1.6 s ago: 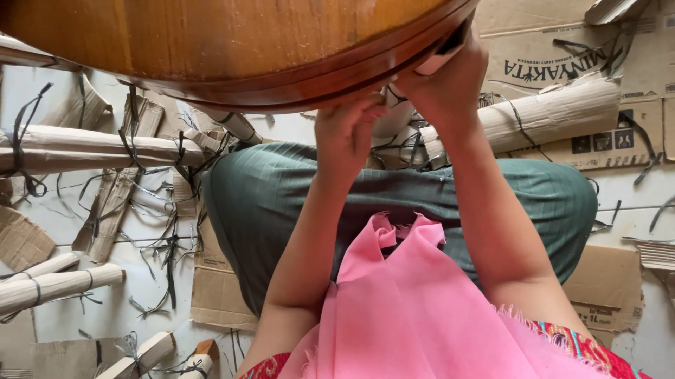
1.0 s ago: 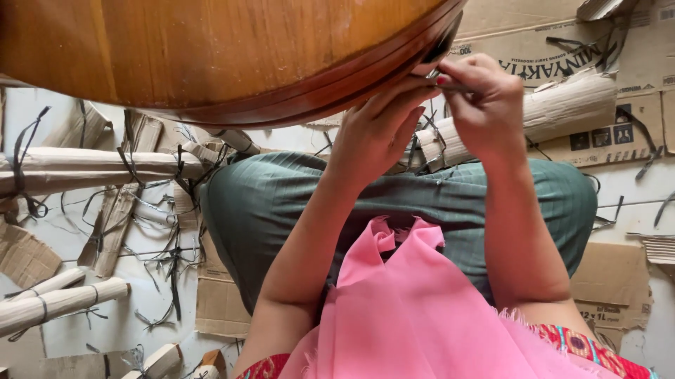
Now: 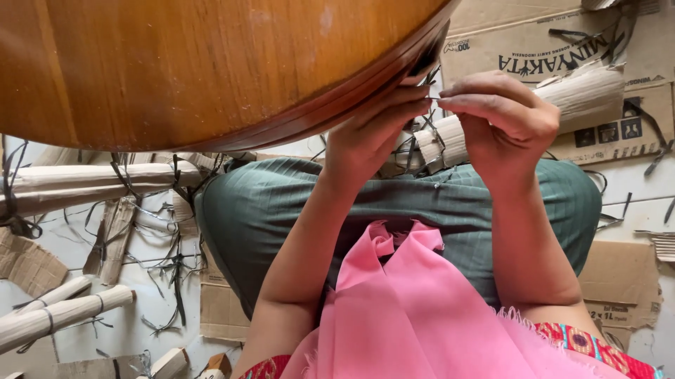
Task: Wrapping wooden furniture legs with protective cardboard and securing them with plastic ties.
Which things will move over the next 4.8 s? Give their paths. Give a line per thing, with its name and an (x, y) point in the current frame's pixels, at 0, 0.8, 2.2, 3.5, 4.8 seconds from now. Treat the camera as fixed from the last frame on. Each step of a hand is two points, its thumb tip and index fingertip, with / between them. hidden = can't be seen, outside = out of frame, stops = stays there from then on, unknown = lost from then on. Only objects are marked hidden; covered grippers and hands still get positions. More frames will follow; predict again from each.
black plastic tie: (433, 98) (421, 97) (431, 88) (410, 95) (409, 99)
left hand: (414, 113)/(430, 103) (407, 124)/(420, 106) (393, 115)/(377, 110) (413, 104)/(403, 87) (413, 108)/(378, 78)
right hand: (449, 88)/(442, 107) (428, 94)/(434, 100) (447, 90)/(463, 79) (432, 77)/(428, 92) (409, 100)/(416, 92)

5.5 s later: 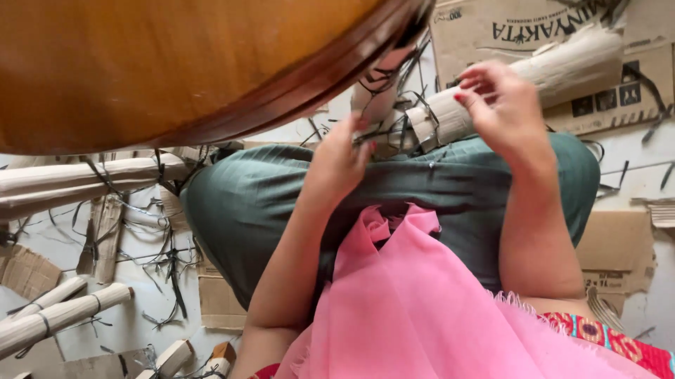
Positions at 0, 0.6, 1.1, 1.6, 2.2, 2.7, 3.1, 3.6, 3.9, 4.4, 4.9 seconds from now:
black plastic tie: hidden hidden (442, 72) (480, 51) (415, 66) (401, 78) (378, 130) (380, 114) (388, 118) (377, 120) (364, 108)
left hand: (368, 144)/(363, 117) (400, 188)/(396, 174) (357, 123)/(337, 133) (350, 108)/(335, 94) (333, 83)/(332, 80) (334, 96)/(344, 96) (361, 138)/(355, 140) (381, 125)/(385, 125) (379, 124)/(387, 120) (372, 126)/(383, 122) (363, 110)/(355, 95)
right hand: (457, 93)/(460, 78) (422, 112)/(440, 105) (454, 68)/(455, 68) (487, 46)/(498, 50) (419, 63)/(422, 60) (410, 71)/(413, 71) (397, 109)/(394, 106) (379, 120)/(378, 119) (389, 135)/(391, 138) (385, 121)/(386, 122) (376, 120)/(369, 122)

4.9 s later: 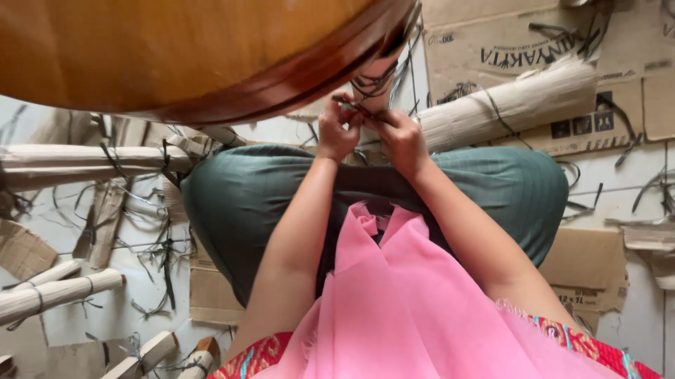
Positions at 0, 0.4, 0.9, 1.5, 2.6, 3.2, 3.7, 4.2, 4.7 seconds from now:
black plastic tie: (361, 109) (360, 110) (369, 123) (368, 115) (383, 120) (375, 115) stops
left hand: (360, 113)/(353, 98) (359, 115)/(351, 99) (372, 125)/(372, 125) (339, 115)/(342, 119) (379, 118)/(380, 114) (375, 118)/(376, 116) (368, 116)/(367, 115) (374, 134)/(378, 128) (371, 126)/(350, 107)
right hand: (371, 120)/(364, 122) (369, 126)/(366, 128) (376, 130)/(370, 126) (392, 107)/(390, 111) (391, 126)/(391, 127) (384, 119)/(382, 112) (385, 123)/(376, 118) (381, 119)/(373, 116) (376, 119)/(374, 120)

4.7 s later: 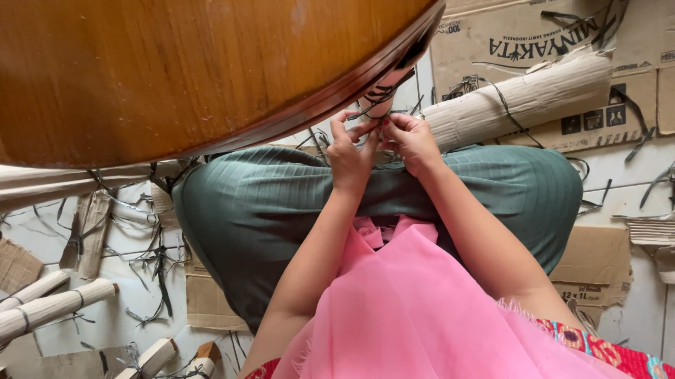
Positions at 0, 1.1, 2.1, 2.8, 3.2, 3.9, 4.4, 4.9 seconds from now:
bunch of black plastic ties: hidden hidden hidden (391, 81) (397, 97) (412, 115) (400, 104) (427, 120)
left hand: (378, 132)/(355, 113) (362, 125)/(353, 117) (358, 174)/(357, 172) (366, 173)/(375, 169) (376, 170)/(384, 161) (371, 167)/(366, 146) (372, 170)/(386, 154) (407, 161)/(423, 140)
right hand: (381, 121)/(379, 122) (397, 117)/(389, 120) (426, 131)/(430, 116) (412, 82)/(399, 68) (403, 68)/(371, 24) (425, 132)/(423, 124) (409, 142)/(409, 120) (449, 116)/(441, 112)

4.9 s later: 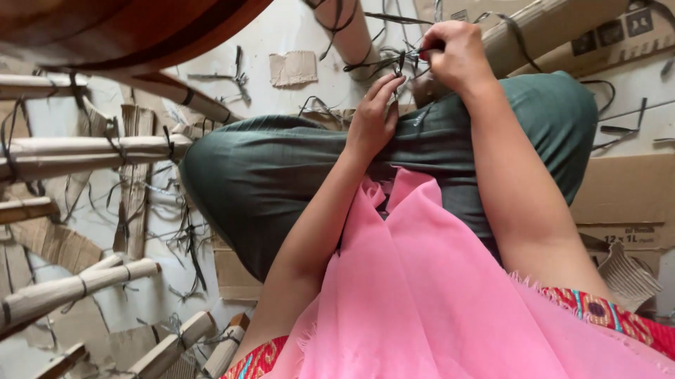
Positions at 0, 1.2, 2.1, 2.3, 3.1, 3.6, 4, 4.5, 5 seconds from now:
rolled cardboard sleeve: (527, 34) (519, 24) outside outside outside outside outside outside outside
bunch of black plastic ties: (406, 58) (473, 28) outside outside outside outside (436, 2) outside outside
knotted black plastic tie: hidden hidden hidden hidden (417, 40) (417, 27) (420, 6) outside hidden
left hand: (393, 104)/(402, 78) (469, 86)/(450, 24) (496, 69)/(535, 26) (434, 70)/(442, 11) (406, 45)/(410, 56) (406, 37)/(408, 44) (408, 21)/(408, 33) (404, 55)/(425, 36) (382, 117)/(391, 77)
right hand: (431, 52)/(420, 49) (474, 33)/(501, 60) outside outside outside outside (429, 9)/(422, 10) (425, 13)/(431, 19) outside/(462, 17)

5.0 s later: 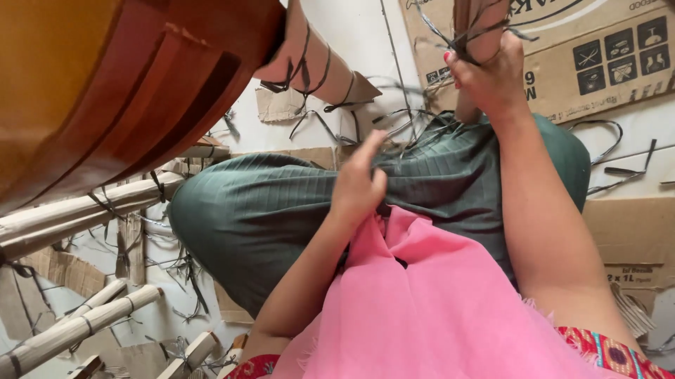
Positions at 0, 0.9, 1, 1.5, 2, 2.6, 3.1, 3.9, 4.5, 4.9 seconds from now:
rolled cardboard sleeve: (481, 34) (477, 32) (477, 31) (515, 43) outside (628, 76) (637, 170) (563, 119) outside outside
bunch of black plastic ties: (448, 44) (448, 51) (448, 48) (476, 46) outside (601, 134) (596, 199) (576, 163) (671, 295) outside
long black plastic tie: (406, 118) (406, 118) (405, 74) (430, 27) (674, 130) hidden hidden hidden hidden hidden
left hand: (374, 173)/(384, 131) (424, 137)/(446, 87) (420, 117)/(435, 102) (475, 53)/(490, 41) outside (606, 179)/(638, 162) (642, 210)/(656, 214) (602, 216)/(606, 216) outside outside
right hand: (450, 54)/(459, 74) (453, 62)/(468, 72) (452, 62)/(473, 68) (469, 71)/(472, 19) (628, 127)/(645, 137) (569, 160)/(597, 159) (586, 207)/(590, 219) (538, 198)/(544, 192) (648, 299)/(672, 302) outside

